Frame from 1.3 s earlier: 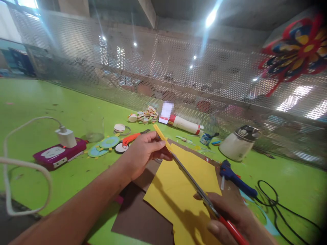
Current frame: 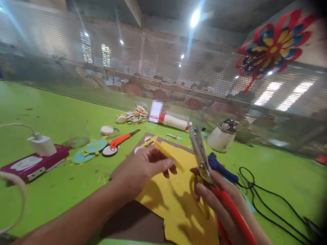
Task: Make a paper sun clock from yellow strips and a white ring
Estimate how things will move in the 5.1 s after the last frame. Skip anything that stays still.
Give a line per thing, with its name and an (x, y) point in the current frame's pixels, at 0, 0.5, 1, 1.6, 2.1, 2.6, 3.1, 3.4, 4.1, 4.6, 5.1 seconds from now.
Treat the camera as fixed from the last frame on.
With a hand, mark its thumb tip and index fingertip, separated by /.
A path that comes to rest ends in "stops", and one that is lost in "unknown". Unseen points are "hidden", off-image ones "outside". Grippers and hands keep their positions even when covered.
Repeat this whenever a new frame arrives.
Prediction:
large scissors with red and yellow handles: (207, 178) (209, 183) (211, 187) (202, 189) (208, 190) (194, 188) (193, 190) stops
narrow yellow strip: (168, 154) (180, 185) (181, 187) (188, 190) (190, 193) (160, 158) (161, 163) stops
left hand: (176, 162)/(176, 162) (196, 197)/(189, 198) (169, 196)/(189, 186) (192, 199)/(185, 201) (198, 200)/(188, 201) (168, 150)/(167, 148) (171, 152)/(170, 159) (171, 153)/(170, 161) (171, 153)/(169, 160) stops

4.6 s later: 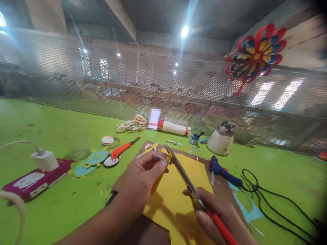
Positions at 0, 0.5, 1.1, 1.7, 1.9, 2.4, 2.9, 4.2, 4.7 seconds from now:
large scissors with red and yellow handles: (197, 197) (197, 197) (197, 197) (197, 197) (197, 197) (201, 188) (206, 190) (211, 183) (196, 198)
narrow yellow strip: (161, 172) (161, 172) (161, 172) (161, 173) (161, 173) (167, 174) (192, 207) (169, 164) (156, 151)
left hand: (170, 160)/(170, 167) (169, 160)/(170, 165) (169, 161)/(170, 168) (170, 160)/(170, 166) (170, 160)/(170, 166) (177, 165)/(174, 171) (200, 209)/(192, 216) (182, 173)/(182, 172) (169, 155)/(170, 155)
right hand: (193, 210)/(185, 195) (194, 211)/(186, 195) (194, 209)/(183, 197) (193, 208)/(183, 199) (193, 206)/(183, 200) (194, 195)/(189, 190) (197, 205)/(189, 187) (200, 190)/(194, 178) (190, 207)/(192, 212)

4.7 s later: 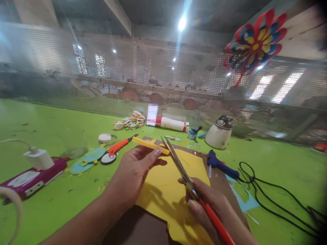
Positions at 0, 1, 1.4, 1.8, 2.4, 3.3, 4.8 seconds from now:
large scissors with red and yellow handles: (192, 190) (192, 192) (192, 190) (198, 182) (209, 184) (198, 191) (194, 189)
narrow yellow strip: (151, 145) (152, 148) (152, 148) (156, 150) (180, 180) (163, 155) (143, 135)
left hand: (163, 149)/(165, 149) (165, 153)/(166, 151) (165, 152)/(166, 150) (168, 155)/(169, 156) (197, 196)/(197, 198) (168, 164)/(178, 157) (151, 141)/(152, 143)
right hand: (185, 198)/(188, 204) (185, 199)/(180, 192) (184, 200)/(180, 193) (193, 187)/(184, 183) (194, 197)/(189, 180) (204, 184)/(179, 191) (188, 203)/(195, 207)

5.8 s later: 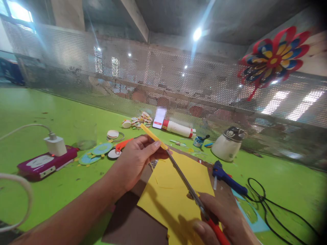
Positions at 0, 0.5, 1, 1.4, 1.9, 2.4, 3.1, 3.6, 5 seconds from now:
right hand: (194, 225)/(191, 214) (192, 221)/(191, 214) (191, 221)/(188, 209) (191, 220)/(189, 212) (192, 221)/(187, 210) (193, 221)/(187, 209) (191, 219)/(189, 214) (192, 218)/(188, 212) (197, 226)/(190, 203)

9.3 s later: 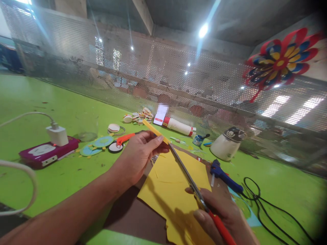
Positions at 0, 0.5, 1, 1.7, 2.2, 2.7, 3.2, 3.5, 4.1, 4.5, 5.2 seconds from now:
large scissors with red and yellow handles: (198, 196) (198, 196) (198, 195) (199, 199) (200, 200) (200, 201) (199, 198) (194, 204) (199, 195) stops
left hand: (166, 137)/(167, 140) (166, 137)/(167, 139) (164, 135)/(163, 138) (165, 140)/(165, 140) (165, 140)/(165, 141) (166, 140)/(166, 142) (166, 140)/(168, 141) (162, 137)/(160, 138) (165, 136)/(164, 139) stops
right hand: (193, 209)/(187, 195) (191, 208)/(186, 195) (193, 210)/(187, 195) (195, 214)/(187, 196) (196, 215)/(187, 196) (195, 216)/(187, 200) (194, 213)/(187, 198) (190, 231)/(189, 216) (193, 210)/(190, 195) (194, 210)/(189, 201) (195, 210)/(186, 192)

